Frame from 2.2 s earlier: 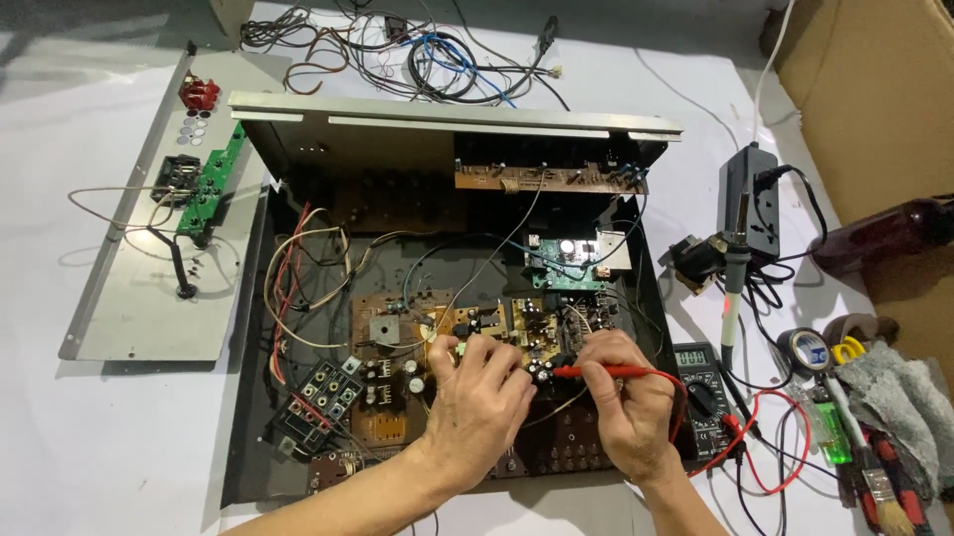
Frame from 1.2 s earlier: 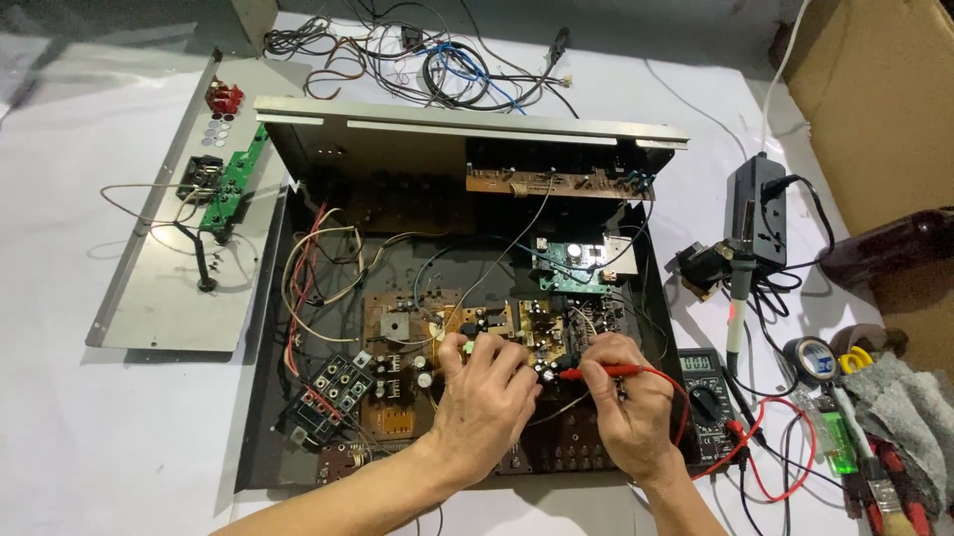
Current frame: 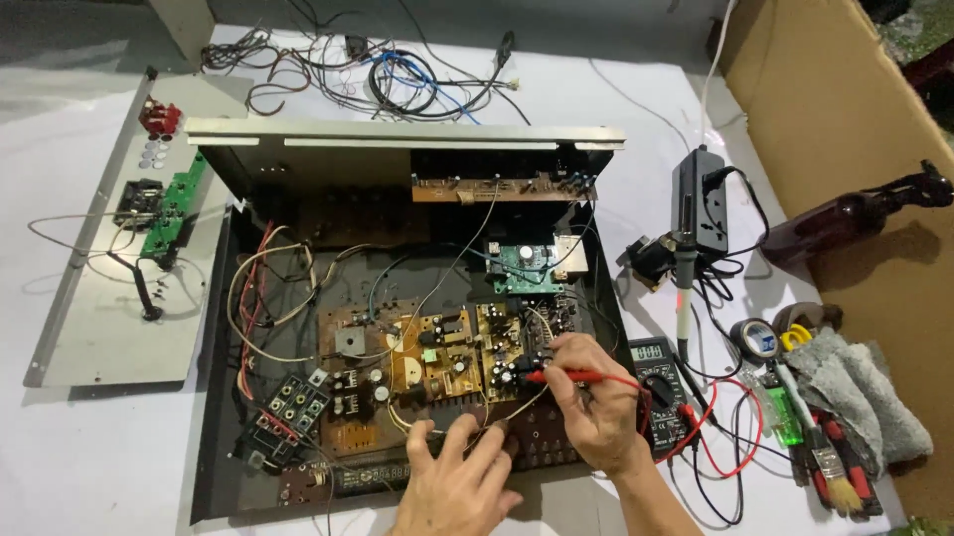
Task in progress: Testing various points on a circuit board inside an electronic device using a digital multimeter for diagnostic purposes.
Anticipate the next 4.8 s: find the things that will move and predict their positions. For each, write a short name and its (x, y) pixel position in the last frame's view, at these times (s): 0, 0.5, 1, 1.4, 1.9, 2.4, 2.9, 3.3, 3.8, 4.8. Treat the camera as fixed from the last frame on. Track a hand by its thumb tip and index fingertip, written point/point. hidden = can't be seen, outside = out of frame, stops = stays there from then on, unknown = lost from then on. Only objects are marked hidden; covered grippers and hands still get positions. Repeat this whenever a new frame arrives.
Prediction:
red multimeter probe: (574, 377) (542, 413) (540, 411) (541, 410) (539, 408) (539, 408) (544, 408) stops
left hand: (514, 506)/(499, 462) (502, 471)/(517, 437) (509, 463)/(515, 440) (509, 465)/(515, 437) (509, 467)/(516, 436) (496, 472)/(510, 434) (518, 471)/(508, 423) (407, 341)/(403, 316) (412, 339)/(408, 324) (449, 328)/(446, 307)
right hand: (552, 367)/(552, 388) (525, 408)/(525, 410) (529, 406)/(522, 412) (528, 403)/(525, 411) (525, 401)/(522, 409) (524, 399)/(521, 408) (524, 402)/(523, 411) (526, 400)/(524, 414) (526, 402)/(525, 413) (527, 397)/(525, 403)

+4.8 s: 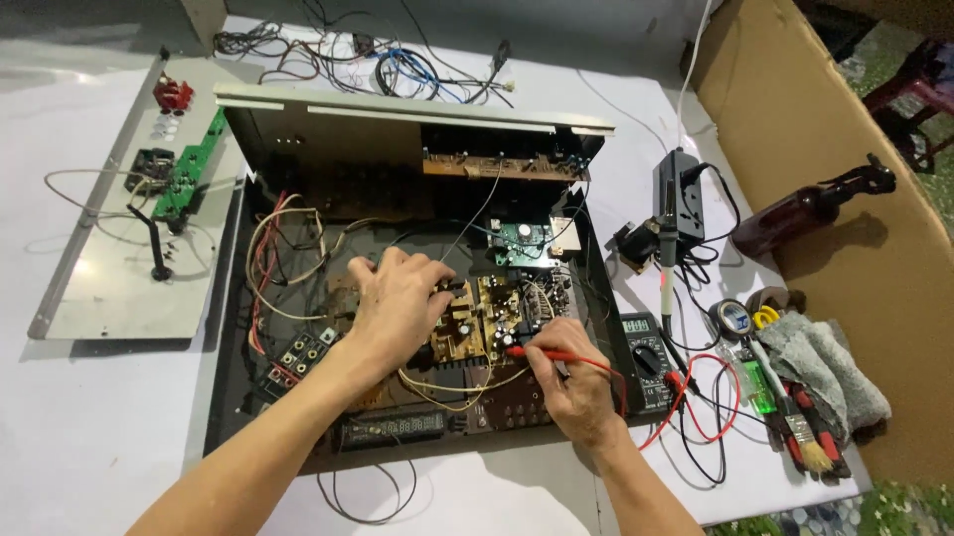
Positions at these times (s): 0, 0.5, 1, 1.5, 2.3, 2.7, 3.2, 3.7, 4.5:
red multimeter probe: (552, 356) (552, 354) (551, 358) (580, 336) (578, 298) (607, 286) (586, 285) (585, 296) (570, 297)
right hand: (531, 348)/(529, 355) (531, 347)/(527, 355) (527, 349)/(526, 359) (564, 332)/(556, 346) (561, 292)/(556, 297) (600, 280)/(591, 277) (577, 277)/(566, 278) (579, 288)/(565, 294) (551, 292)/(545, 293)

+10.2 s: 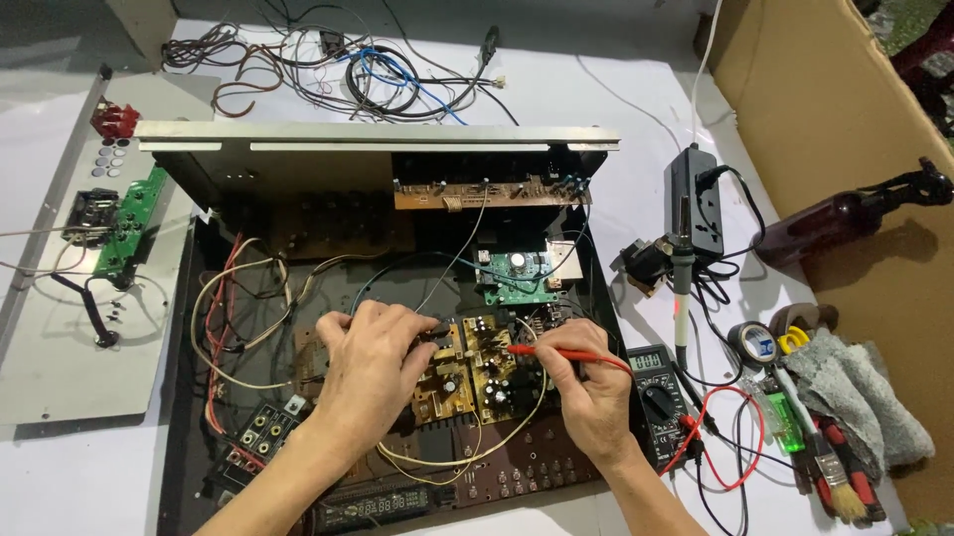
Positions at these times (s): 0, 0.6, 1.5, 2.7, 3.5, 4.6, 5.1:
red multimeter probe: (562, 353) (562, 352) (563, 353) (557, 357) (544, 365) stops
right hand: (542, 350)/(535, 353) (545, 350)/(538, 352) (547, 348)/(540, 353) (539, 354)/(534, 359) (520, 363)/(517, 363) stops

